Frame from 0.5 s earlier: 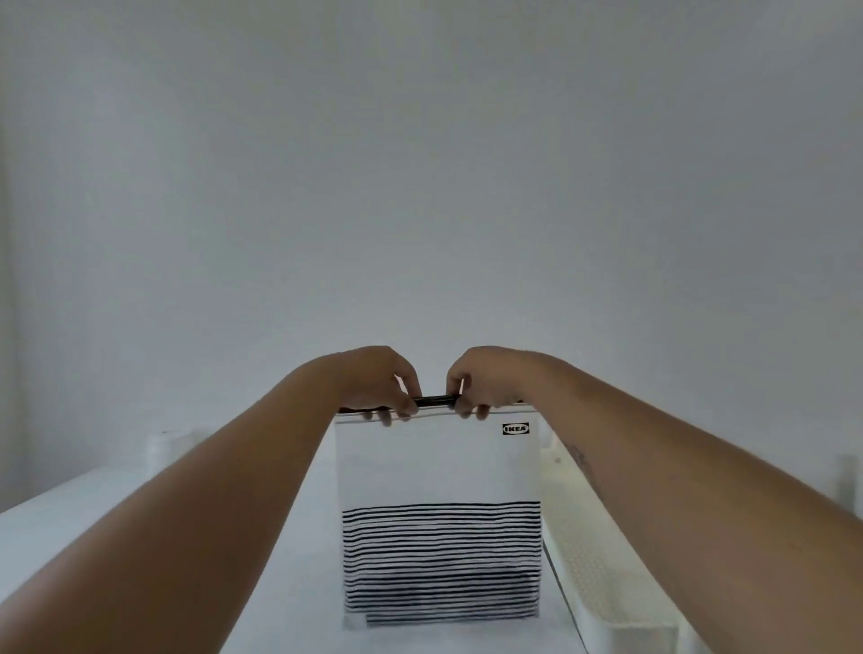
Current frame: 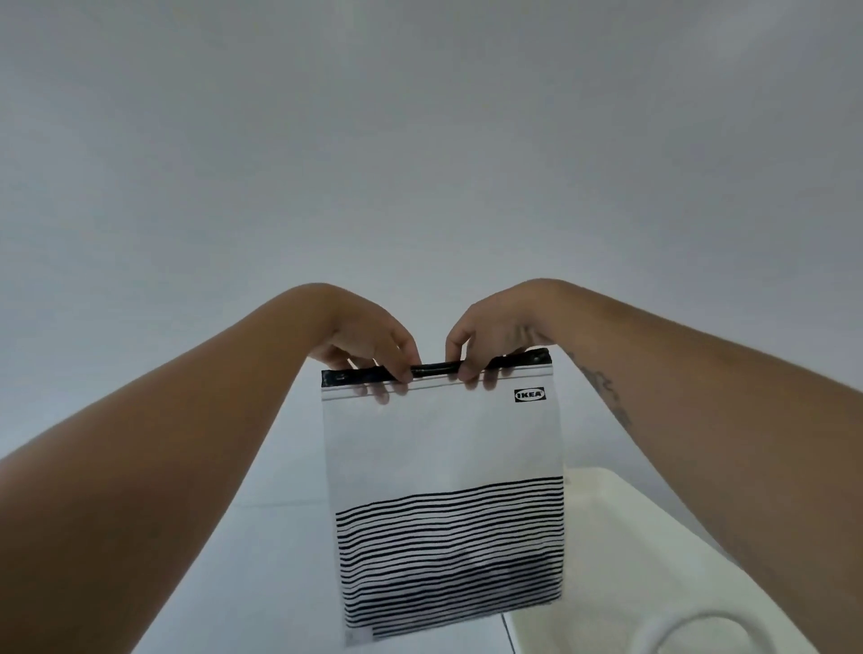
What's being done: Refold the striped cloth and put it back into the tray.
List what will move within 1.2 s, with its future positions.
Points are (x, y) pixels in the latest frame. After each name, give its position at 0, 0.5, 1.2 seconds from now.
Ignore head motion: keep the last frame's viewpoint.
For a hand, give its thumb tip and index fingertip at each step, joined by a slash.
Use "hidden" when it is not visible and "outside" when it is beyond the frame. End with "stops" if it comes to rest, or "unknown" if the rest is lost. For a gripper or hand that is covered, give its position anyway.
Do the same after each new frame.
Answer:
striped IKEA zip bag with cloth inside: (445, 496) (566, 468) (554, 472)
left hand: (407, 381)/(412, 379) (527, 369)/(529, 368) (543, 447)/(552, 449)
right hand: (463, 377)/(457, 378) (571, 368)/(567, 369) (579, 446)/(574, 451)

